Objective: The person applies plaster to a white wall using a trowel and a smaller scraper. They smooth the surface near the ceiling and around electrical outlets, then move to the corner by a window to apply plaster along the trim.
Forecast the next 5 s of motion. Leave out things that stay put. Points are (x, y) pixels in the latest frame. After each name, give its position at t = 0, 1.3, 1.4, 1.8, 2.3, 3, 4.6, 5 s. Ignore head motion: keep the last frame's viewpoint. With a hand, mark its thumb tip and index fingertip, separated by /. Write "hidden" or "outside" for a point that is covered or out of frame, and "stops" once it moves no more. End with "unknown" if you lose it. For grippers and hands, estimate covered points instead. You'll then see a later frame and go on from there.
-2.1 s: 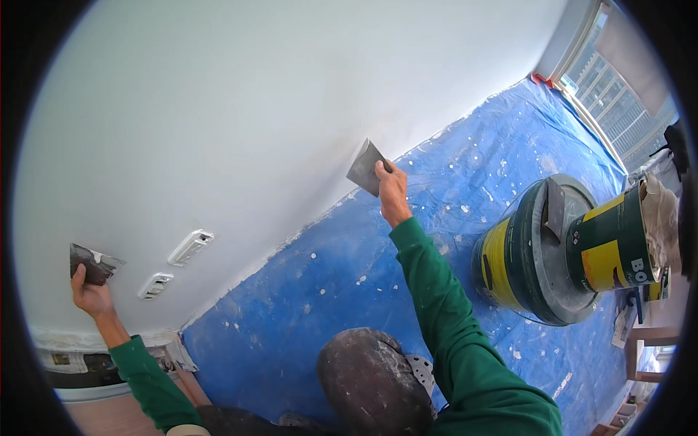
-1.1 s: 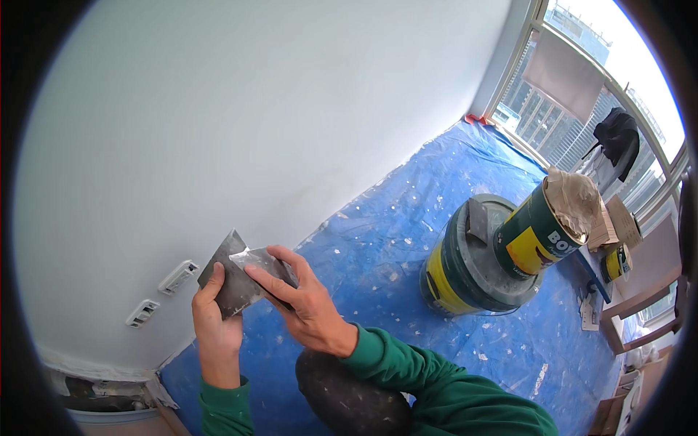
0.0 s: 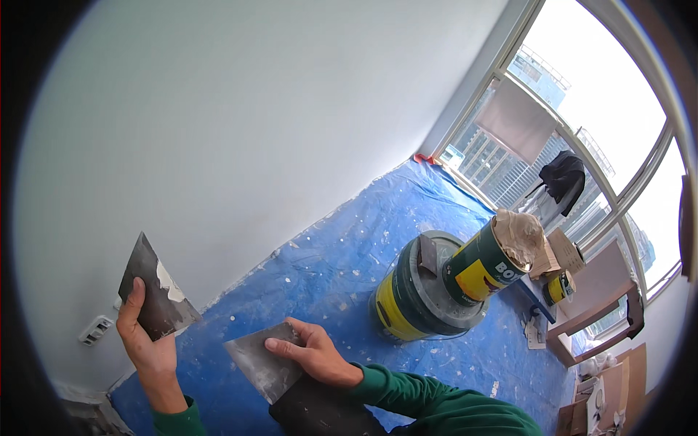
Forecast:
wide plaster-smeared metal scraper: (156, 292) hidden hidden hidden (666, 154) (589, 78) (510, 73) (504, 75)
smaller metal scraper: (266, 360) (515, 413) (544, 381) (621, 305) (622, 224) (606, 97) (512, 87) (516, 78)
right hand: (269, 342)/(269, 344) (527, 396)/(502, 389) (552, 359)/(534, 359) (623, 287)/(613, 296) (621, 213)/(616, 218) (607, 96)/(602, 98) (523, 89)/(508, 92) (509, 140)/(508, 152)

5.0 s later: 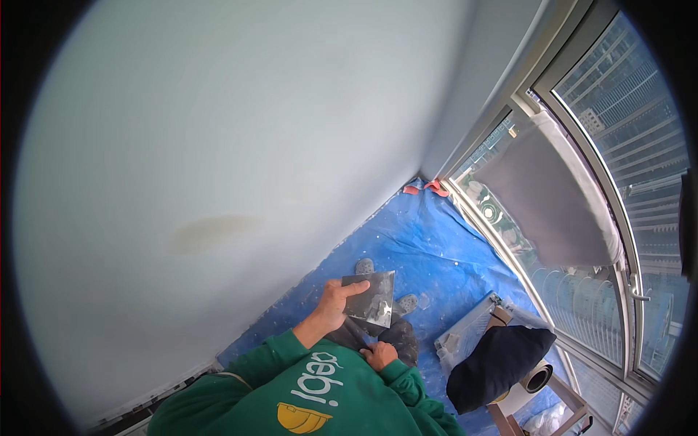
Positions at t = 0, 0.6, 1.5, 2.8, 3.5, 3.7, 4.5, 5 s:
wide plaster-smeared metal scraper: (370, 298) (455, 252) (423, 233) (397, 233) (400, 232) (402, 232) stops
smaller metal scraper: (373, 326) (456, 271) (429, 240) hidden hidden hidden hidden (421, 240)
blue tarp with red underside: (420, 262) (420, 262) (406, 235) (414, 232) (416, 232) (415, 232) (417, 229) (413, 224)
left hand: (366, 285)/(370, 284) (455, 243)/(457, 245) (421, 231)/(422, 230) (392, 222)/(393, 224) (395, 222)/(395, 226) (397, 222)/(397, 226) (399, 223)/(399, 226) (402, 228)/(402, 228)
right hand: (360, 351)/(367, 349) (389, 319)/(386, 323) (418, 191)/(421, 182) (430, 189)/(431, 183) (430, 186)/(432, 182) (423, 190)/(428, 185) (428, 187)/(436, 185) (425, 191)/(428, 185)

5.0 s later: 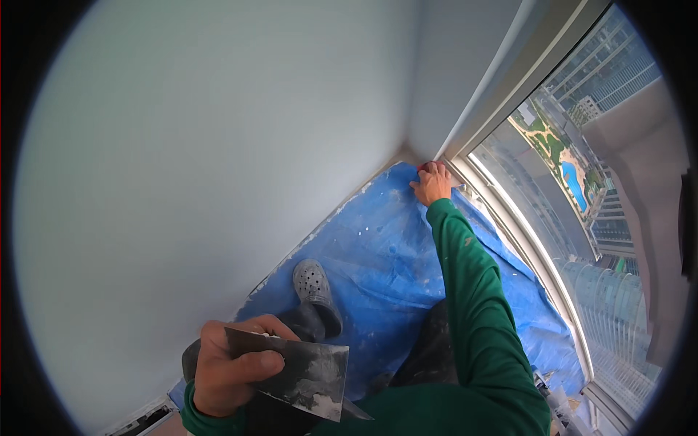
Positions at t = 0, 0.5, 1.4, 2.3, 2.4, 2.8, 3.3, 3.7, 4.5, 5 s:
wide plaster-smeared metal scraper: (298, 373) (358, 386) (363, 382) (394, 368) (399, 368) (395, 316) (335, 278) (367, 270) (308, 283) (303, 267)
smaller metal scraper: (356, 411) (386, 417) (394, 414) (411, 403) (414, 405) (432, 329) (459, 313) (464, 326) (419, 204) (415, 165)
blue tarp with red underside: (387, 256) (385, 258) (392, 255) (470, 271) stops
left hand: (273, 364)/(285, 353) (351, 384)/(356, 375) (362, 371)/(369, 367) (394, 348)/(399, 342) (402, 348)/(407, 339) (383, 291)/(398, 291) (331, 262)/(347, 249) (380, 254)/(381, 232) (276, 276)/(285, 249) (275, 254)/(280, 241)
right hand: (414, 183)/(421, 172) (420, 175)/(430, 169) (417, 183)/(430, 171) (442, 236)/(451, 224) (453, 269)/(462, 258) (464, 325)/(433, 303) (473, 327)/(473, 300) (461, 349)/(460, 339) (431, 210)/(426, 204) (414, 166)/(416, 163)

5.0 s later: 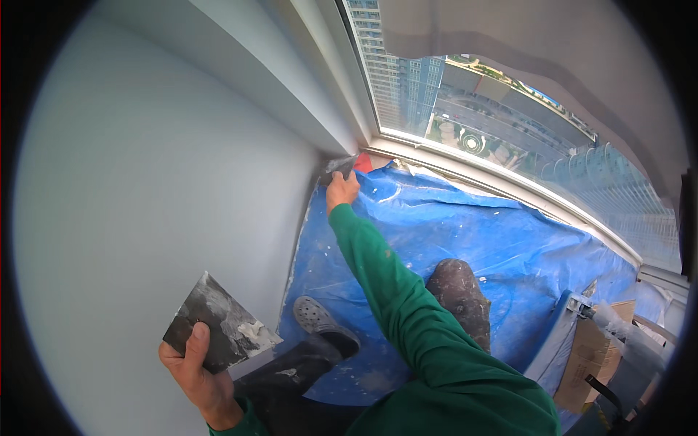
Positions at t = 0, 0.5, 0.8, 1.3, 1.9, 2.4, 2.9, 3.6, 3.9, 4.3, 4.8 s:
wide plaster-smeared metal scraper: (219, 326) (213, 329) (213, 328) (214, 333) (219, 332) (215, 332) (216, 332) (229, 330) (234, 333) (233, 335) (229, 335)
smaller metal scraper: (339, 170) (333, 167) (324, 166) (358, 168) (337, 174) (337, 169) (356, 177) (373, 171) (366, 167) (351, 164) (343, 173)
left hand: (193, 326)/(197, 315) (189, 329)/(192, 319) (191, 330)/(193, 320) (192, 335)/(194, 321) (197, 335)/(199, 323) (194, 334)/(198, 322) (195, 338)/(198, 325) stops
right hand: (337, 172)/(340, 168) (329, 168)/(330, 167) (323, 168)/(323, 168) (360, 162)/(358, 156) (341, 175)/(337, 170) (337, 166)/(333, 163) (367, 170)/(366, 172) (378, 162)/(378, 165) (372, 158)/(372, 163) (362, 156)/(362, 161) (350, 174)/(349, 170)

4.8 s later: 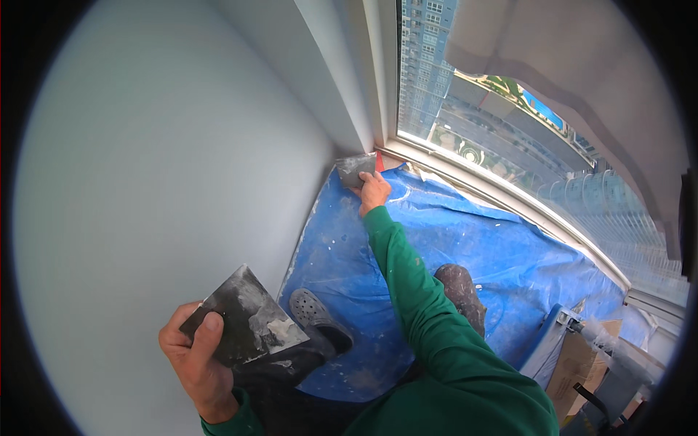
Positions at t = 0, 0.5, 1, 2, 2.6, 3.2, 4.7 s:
wide plaster-smeared metal scraper: (244, 319) (242, 315) (244, 314) (244, 311) (289, 327) outside outside
smaller metal scraper: (357, 170) (338, 150) (347, 156) (393, 194) (347, 317) (377, 302) hidden
left hand: (213, 316)/(215, 310) (210, 311)/(211, 304) (212, 310)/(215, 303) (203, 294)/(220, 291) (255, 322)/(267, 294) outside outside
right hand: (363, 172)/(362, 168) (335, 154)/(333, 154) (348, 162)/(347, 156) (409, 184)/(405, 179) (368, 344)/(357, 309) (391, 307)/(381, 288) (257, 368)/(247, 341)

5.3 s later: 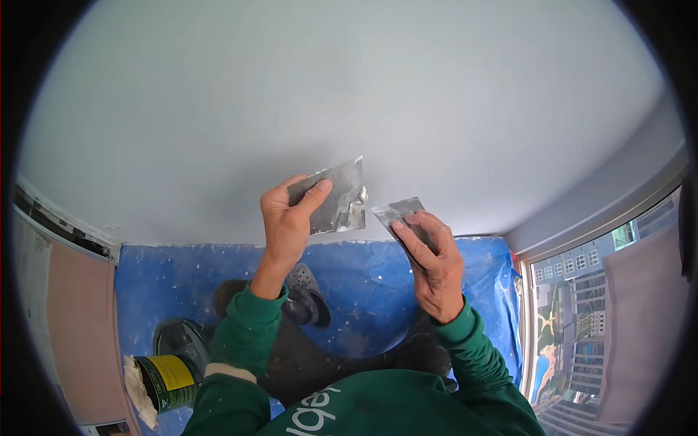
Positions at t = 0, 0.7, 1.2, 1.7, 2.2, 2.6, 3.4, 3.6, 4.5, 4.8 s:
wide plaster-smeared metal scraper: (332, 198) (354, 202) (256, 177) (246, 182) (235, 182) (249, 180) (247, 188) (266, 183) (284, 176) (284, 201)
smaller metal scraper: (401, 221) (403, 213) (394, 265) (379, 230) (395, 235) (380, 242) (410, 232) (375, 230) (357, 245) (406, 266)
left hand: (324, 182)/(327, 187) (346, 192)/(344, 195) (224, 167)/(230, 161) (208, 169)/(215, 160) (199, 177)/(208, 163) (204, 170)/(212, 159) (213, 176)/(221, 165) (231, 172)/(237, 162) (253, 164)/(259, 160) (264, 184)/(274, 177)
right hand: (413, 255)/(397, 228) (417, 252)/(390, 221) (398, 275)/(398, 263) (366, 237)/(380, 225) (386, 245)/(395, 229) (373, 251)/(380, 237) (406, 244)/(413, 231) (365, 238)/(378, 225) (355, 254)/(359, 240) (414, 274)/(409, 259)

